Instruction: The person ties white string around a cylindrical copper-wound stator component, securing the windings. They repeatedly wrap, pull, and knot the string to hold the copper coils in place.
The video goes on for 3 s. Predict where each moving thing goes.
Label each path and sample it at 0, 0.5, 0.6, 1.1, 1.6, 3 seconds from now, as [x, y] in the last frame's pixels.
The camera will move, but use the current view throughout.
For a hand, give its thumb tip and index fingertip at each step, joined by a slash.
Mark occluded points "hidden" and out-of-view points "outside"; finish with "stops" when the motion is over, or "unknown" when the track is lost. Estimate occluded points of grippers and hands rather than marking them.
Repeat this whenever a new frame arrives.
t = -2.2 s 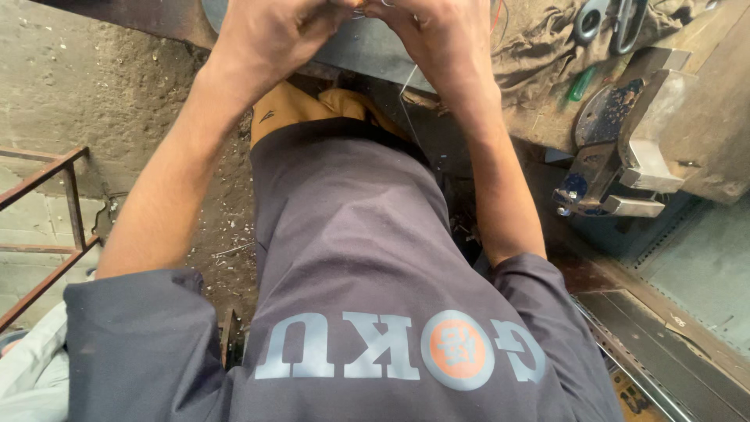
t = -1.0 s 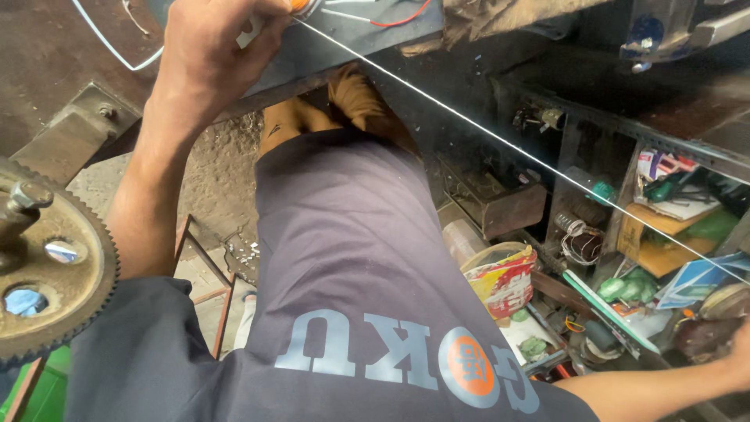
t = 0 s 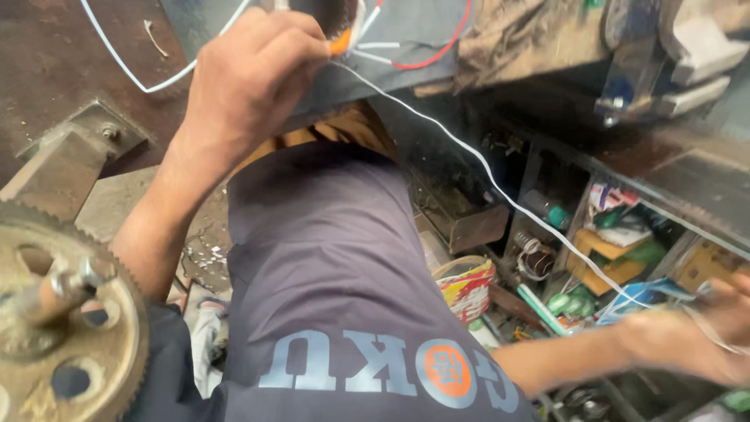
copper-wound stator with lead wires: [326, 16] [339, 37] [346, 41] [349, 48] [351, 53] [346, 43]
white string: [432, 137] [331, 73] [340, 75] [340, 69] [345, 76] [336, 72]
left hand: [306, 66]/[312, 57] [331, 94]/[341, 77] [331, 101]/[338, 98] [345, 104]/[331, 111] [342, 112]/[332, 116] [341, 115]/[329, 117]

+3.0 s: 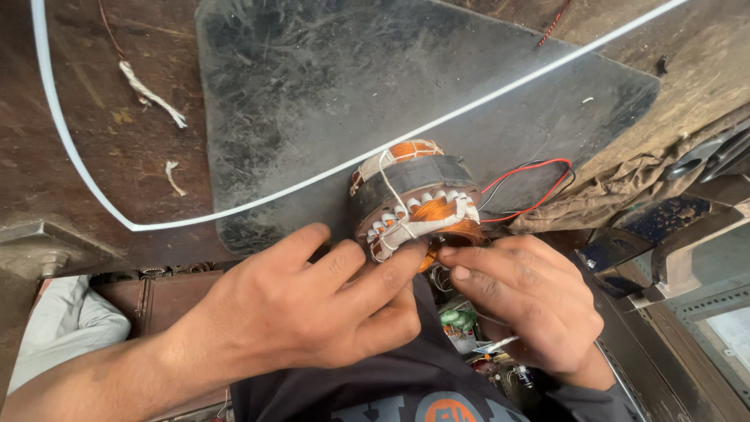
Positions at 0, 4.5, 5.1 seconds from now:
copper-wound stator with lead wires: [415, 202] hidden [434, 188]
white string: [390, 231] [394, 227] [401, 260]
left hand: [379, 292]/[368, 296] [346, 201]/[374, 202] [354, 237]/[377, 244]
right hand: [456, 291]/[461, 259] [479, 209]/[480, 223] [461, 183]/[471, 194]

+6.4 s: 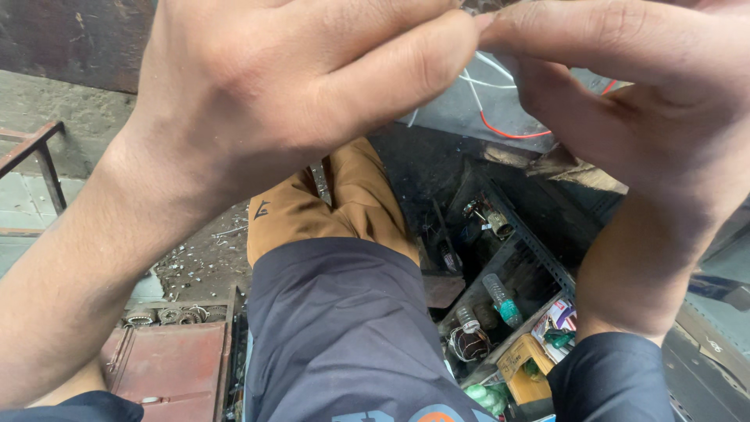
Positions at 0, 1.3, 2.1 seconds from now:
right hand: [526, 71]/[502, 57] [532, 79]/[530, 64] [509, 73]/[521, 63]

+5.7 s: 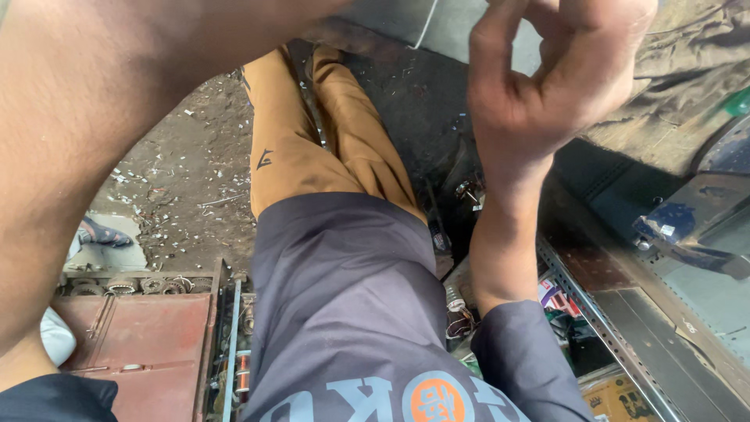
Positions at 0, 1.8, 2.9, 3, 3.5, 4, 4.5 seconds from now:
white string: hidden [424, 30] [432, 16] [432, 19] [436, 2] outside outside

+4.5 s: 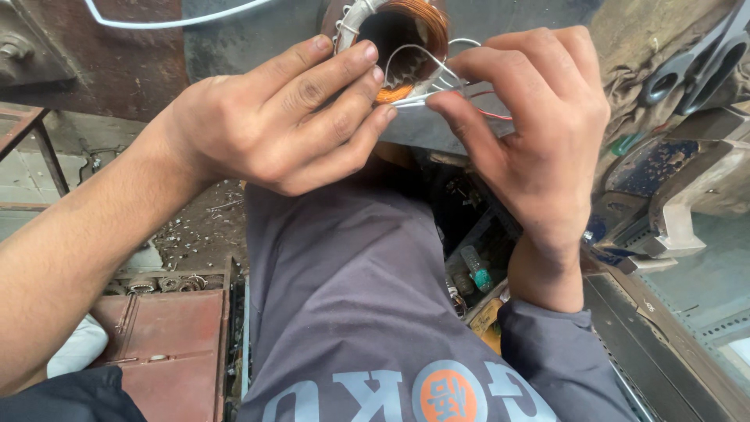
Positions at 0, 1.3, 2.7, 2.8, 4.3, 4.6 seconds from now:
copper-wound stator with lead wires: [390, 41] [377, 42] hidden hidden [387, 72] [388, 72]
white string: [416, 53] [443, 95] [386, 140] [387, 138] [394, 123] [395, 121]
left hand: [361, 120]/[375, 97] [358, 103]/[366, 95] [330, 86]/[367, 91] [329, 85]/[365, 90] [337, 87]/[353, 96] [330, 89]/[357, 94]
right hand: [456, 104]/[468, 74] [465, 87]/[483, 50] [478, 138]/[482, 127] [453, 110]/[461, 103] [485, 59]/[490, 55] [469, 64]/[467, 55]

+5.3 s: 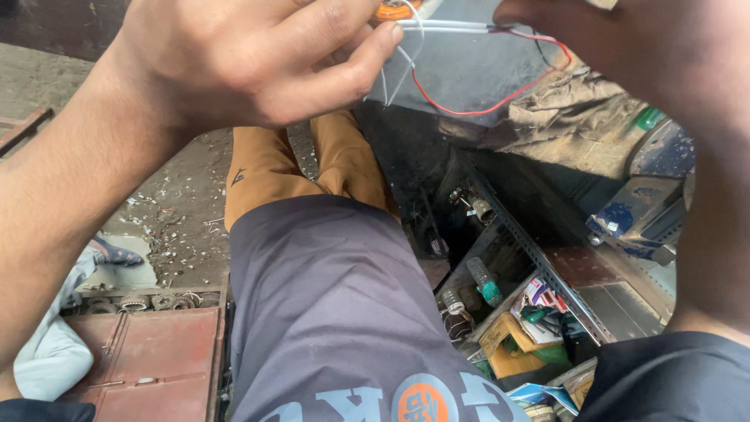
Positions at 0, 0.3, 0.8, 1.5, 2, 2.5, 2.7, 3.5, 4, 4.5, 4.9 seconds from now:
copper-wound stator with lead wires: [395, 7] [395, 5] outside outside outside outside outside outside outside outside outside
white string: [404, 68] [402, 68] [403, 49] [416, 33] [418, 33] [418, 39] [413, 40] [409, 57] [407, 55] [406, 52] [394, 65]
left hand: [316, 29]/[343, 35] [322, 25]/[347, 32] [339, 31]/[353, 29] [335, 51]/[328, 37] [331, 50]/[330, 39] [346, 56]/[339, 42] [376, 65]/[362, 36] [362, 55]/[375, 60] [363, 64]/[367, 63] [365, 58]/[370, 42] [366, 54]/[376, 38]

